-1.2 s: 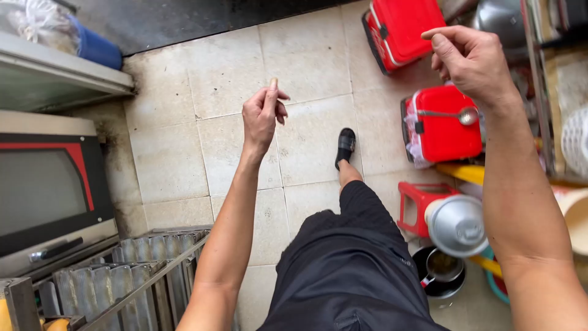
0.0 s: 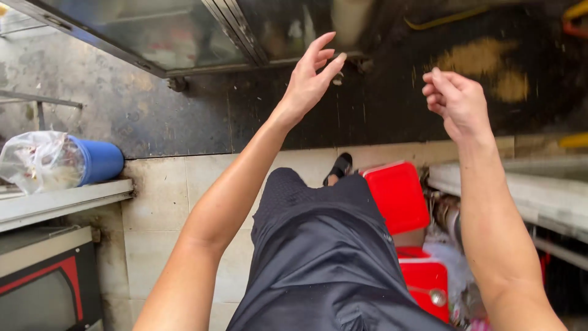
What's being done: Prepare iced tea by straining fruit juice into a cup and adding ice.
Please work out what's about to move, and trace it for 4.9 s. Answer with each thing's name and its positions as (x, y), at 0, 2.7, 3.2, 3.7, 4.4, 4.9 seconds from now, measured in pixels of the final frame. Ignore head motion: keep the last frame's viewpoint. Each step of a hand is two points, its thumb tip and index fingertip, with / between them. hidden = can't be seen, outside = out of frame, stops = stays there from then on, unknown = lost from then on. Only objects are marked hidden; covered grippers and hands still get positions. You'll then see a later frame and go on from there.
left hand: (341, 57)/(329, 28) outside outside outside outside outside

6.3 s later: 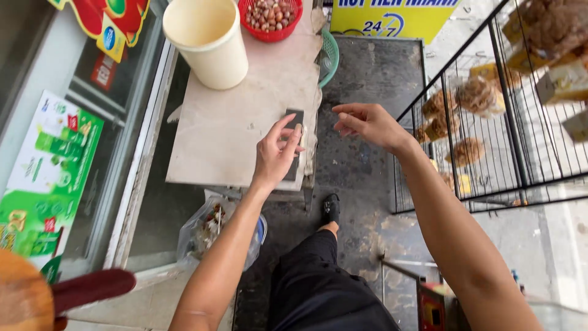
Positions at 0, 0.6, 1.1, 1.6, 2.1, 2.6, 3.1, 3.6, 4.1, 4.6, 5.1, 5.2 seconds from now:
left hand: (300, 131)/(296, 116) outside outside outside outside outside outside outside outside outside outside outside
right hand: (343, 115)/(336, 109) outside outside outside outside outside outside outside outside outside outside outside

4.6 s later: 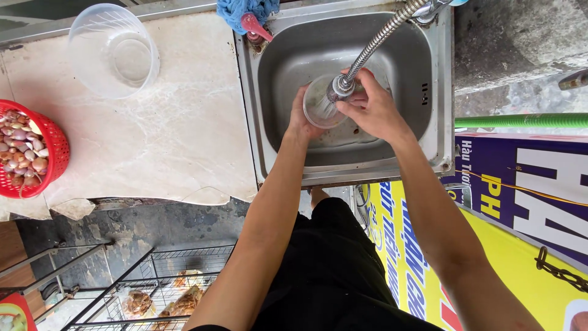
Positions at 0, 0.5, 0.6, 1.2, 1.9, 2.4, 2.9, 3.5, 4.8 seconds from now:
tall clear plastic cup: (323, 101) (310, 82) (309, 80) (316, 83) (318, 96) (320, 98) (320, 86) (303, 78) (307, 91)
flexible chrome faucet sprayer: (341, 87) (344, 81) (344, 81) (344, 81) (344, 81) (344, 81) (345, 81) (362, 92) (364, 68)
left hand: (308, 82)/(331, 87) (294, 75)/(306, 69) (294, 74)/(307, 68) (295, 72)/(316, 67) (304, 76)/(306, 82) (301, 69)/(311, 76) (287, 76)/(321, 73) (316, 77)/(279, 68) (312, 115)/(296, 66)
right hand: (341, 105)/(342, 70) (335, 116)/(333, 104) (329, 119)/(324, 107) (328, 123)/(319, 111) (303, 87)/(301, 74) (305, 88)/(305, 74) (337, 98)/(347, 64) (356, 92)/(355, 83) (359, 69)/(356, 62)

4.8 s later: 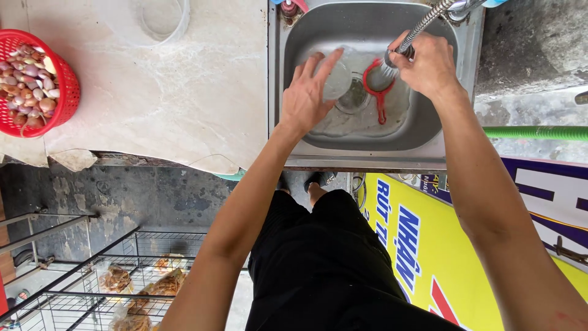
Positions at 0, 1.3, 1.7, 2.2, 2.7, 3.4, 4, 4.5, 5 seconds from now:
tall clear plastic cup: (333, 78) (187, 56) stops
small red mesh strainer: (378, 80) (360, 91) (353, 78) (342, 74) (337, 63) (333, 63) (330, 62) (331, 70) (318, 78)
flexible chrome faucet sprayer: (395, 61) (386, 69) (386, 69) (370, 53) (361, 48) (358, 52) (355, 50) (355, 48) (359, 56)
left hand: (338, 100)/(334, 45) (345, 100)/(335, 96) (354, 89)/(352, 79) (344, 87)/(345, 76) (337, 83)/(336, 73) (326, 79)/(327, 68) (330, 82)/(326, 70) (336, 80)/(328, 63) (322, 94)/(301, 81)
right hand: (391, 61)/(389, 54) (357, 114)/(384, 94) (359, 103)/(368, 92) (365, 55)/(368, 38) (359, 47)/(358, 33) (356, 49)/(357, 36) (355, 47)/(356, 34) (353, 44)/(355, 31) (360, 52)/(362, 40)

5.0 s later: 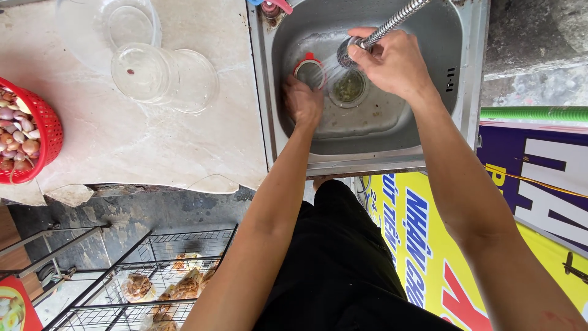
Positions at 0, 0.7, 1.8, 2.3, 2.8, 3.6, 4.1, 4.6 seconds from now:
tall clear plastic cup: (164, 77) (164, 77) (164, 77) (164, 77) (164, 77) (164, 77) (15, 119) outside
small red mesh strainer: (310, 74) (327, 71) (332, 65) (327, 55) (326, 73) (105, 136) outside outside
left hand: (316, 89)/(291, 77) (320, 76)/(318, 69) (308, 59)/(329, 68) (342, 75)/(307, 44) (315, 93)/(320, 75) (113, 171)/(147, 162) outside outside
right hand: (354, 48)/(355, 32) (349, 40)/(352, 22) (348, 42)/(351, 21) (368, 49)/(370, 21) unknown

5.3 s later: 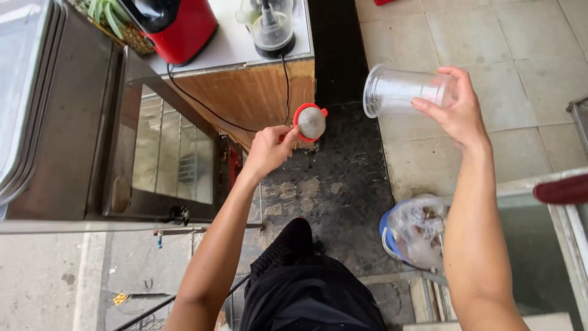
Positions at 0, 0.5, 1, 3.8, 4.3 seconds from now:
tall clear plastic cup: (409, 92) outside outside hidden hidden
small red mesh strainer: (310, 123) outside outside outside outside
left hand: (299, 128)/(295, 139) outside outside outside outside
right hand: (416, 105)/(440, 76) outside outside outside outside

